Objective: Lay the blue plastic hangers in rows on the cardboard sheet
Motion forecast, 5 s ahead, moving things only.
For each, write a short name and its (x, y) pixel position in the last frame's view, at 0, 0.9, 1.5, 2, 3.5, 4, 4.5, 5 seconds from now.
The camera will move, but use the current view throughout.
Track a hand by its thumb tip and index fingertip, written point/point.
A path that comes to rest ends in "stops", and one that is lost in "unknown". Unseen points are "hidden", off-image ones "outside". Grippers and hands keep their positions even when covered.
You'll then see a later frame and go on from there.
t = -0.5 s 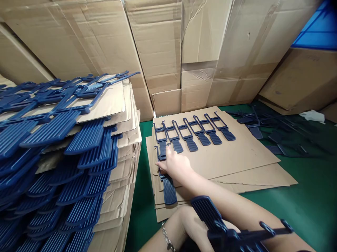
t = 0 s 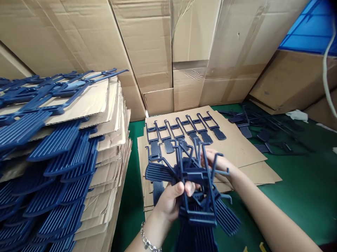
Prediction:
bunch of blue plastic hangers: (194, 193) (187, 183) (205, 202) (217, 219) (207, 202) (207, 204) (189, 189) (178, 177)
blue plastic hanger: hidden (202, 179) (219, 153) hidden hidden hidden hidden hidden
left hand: (181, 187)/(188, 198) (185, 172)/(189, 176) (193, 219)/(198, 231) (205, 246)/(217, 248) (197, 220)/(200, 229) (201, 217)/(203, 225) (179, 177)/(185, 185) (174, 167)/(179, 175)

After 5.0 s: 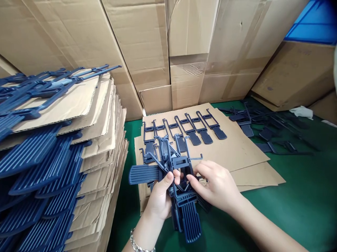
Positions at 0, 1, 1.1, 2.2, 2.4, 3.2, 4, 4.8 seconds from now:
bunch of blue plastic hangers: (175, 183) (200, 209) (203, 210) (195, 205) (186, 198) (177, 185) stops
blue plastic hanger: (185, 193) (199, 173) (196, 175) (195, 182) stops
left hand: (171, 172)/(176, 180) (185, 230)/(177, 251) (188, 235)/outside (187, 208)/(186, 233) (175, 185)/(178, 202) (174, 175)/(175, 172) (169, 171)/(168, 173) (170, 170)/(169, 171)
right hand: (190, 177)/(199, 179) (203, 160)/(206, 167) (200, 162)/(203, 169) (190, 157)/(187, 151) (202, 149)/(199, 146) (210, 155)/(206, 147) (208, 153)/(207, 156) (207, 153)/(204, 146)

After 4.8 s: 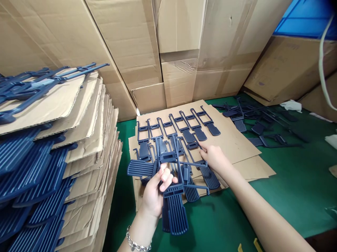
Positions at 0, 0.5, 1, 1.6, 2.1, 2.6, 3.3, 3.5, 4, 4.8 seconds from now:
bunch of blue plastic hangers: (171, 182) (170, 182) (170, 184) (171, 183) (170, 182) (171, 182) (172, 185) (172, 184) (177, 192) (177, 200)
blue plastic hanger: hidden hidden (177, 190) (228, 153) (223, 160) (220, 160) (217, 158) stops
blue plastic hanger: hidden hidden hidden hidden hidden hidden hidden hidden (193, 180) (245, 145)
left hand: (163, 169)/(162, 171) (164, 169)/(163, 171) (170, 173)/(172, 177) (166, 166)/(168, 169) (166, 166)/(166, 168) (166, 166)/(167, 168) (164, 165)/(169, 171) (162, 164)/(173, 177) (177, 181)/(183, 190) (177, 182)/(179, 187)
right hand: (201, 150)/(198, 144) (206, 143)/(203, 142) (183, 171)/(192, 172) (222, 137)/(220, 126) (220, 144)/(215, 136) (218, 146)/(214, 139) (210, 142)/(207, 138) (193, 159)/(188, 151) (192, 166)/(187, 163) (248, 135)/(244, 130)

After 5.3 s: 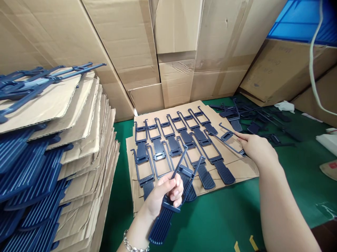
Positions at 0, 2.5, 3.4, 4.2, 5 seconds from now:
bunch of blue plastic hangers: (174, 200) (275, 140) (285, 144) stops
blue plastic hanger: (146, 179) (146, 179) (146, 179) (146, 195) (149, 194)
blue plastic hanger: (163, 172) (163, 172) (163, 172) (165, 191) (166, 190)
blue plastic hanger: (182, 170) (182, 170) (182, 170) (186, 186) (186, 186)
blue plastic hanger: (198, 162) (198, 162) (198, 162) (204, 176) (204, 175)
blue plastic hanger: (215, 159) (215, 159) (215, 159) (223, 171) (223, 170)
blue plastic hanger: (240, 149) (231, 153) (231, 153) (240, 166) (240, 165)
plain cardboard sheet: (192, 145) (192, 145) (191, 148) (194, 156) (193, 156)
left hand: (175, 181)/(176, 187) (125, 184)/(124, 171) (122, 173)/(127, 166) (134, 187)/(131, 177) (135, 185)/(131, 176)
right hand: (239, 137)/(236, 134) (272, 135)/(278, 132) (239, 135)/(235, 133) stops

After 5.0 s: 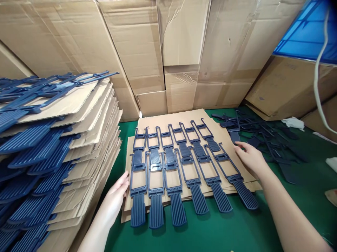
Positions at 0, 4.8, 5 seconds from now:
plain cardboard sheet: (185, 161) (36, 97) (36, 97)
left hand: (128, 180)/(126, 172) outside/(133, 222) (173, 194)/(179, 183)
right hand: (235, 147)/(234, 144) (185, 148)/(184, 138) (183, 157)/(185, 146)

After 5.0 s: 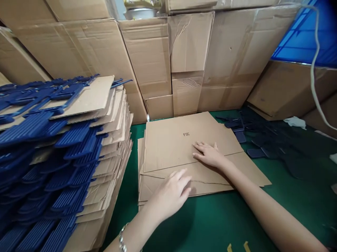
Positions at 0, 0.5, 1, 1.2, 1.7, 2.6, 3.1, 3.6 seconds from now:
cardboard sheet marked FSC: (190, 141) (192, 153) stops
blue plastic hanger: hidden (238, 129) (244, 127) (227, 125) (173, 155) (152, 150) stops
blue plastic hanger: hidden hidden hidden hidden hidden (224, 124) (175, 149) (166, 146)
left hand: (189, 186)/(192, 177) (203, 195)/(199, 171) (204, 194)/(199, 170) (203, 193)/(198, 170) (186, 175)/(183, 161) (170, 166)/(158, 155) (158, 164)/(156, 154) (154, 163)/(155, 153)
right hand: (193, 154)/(193, 144) (238, 137)/(243, 135) (248, 131)/(251, 130) (231, 133)/(234, 131) (201, 145)/(197, 143) (220, 135)/(215, 133) (179, 165)/(174, 159) (169, 161)/(164, 155)

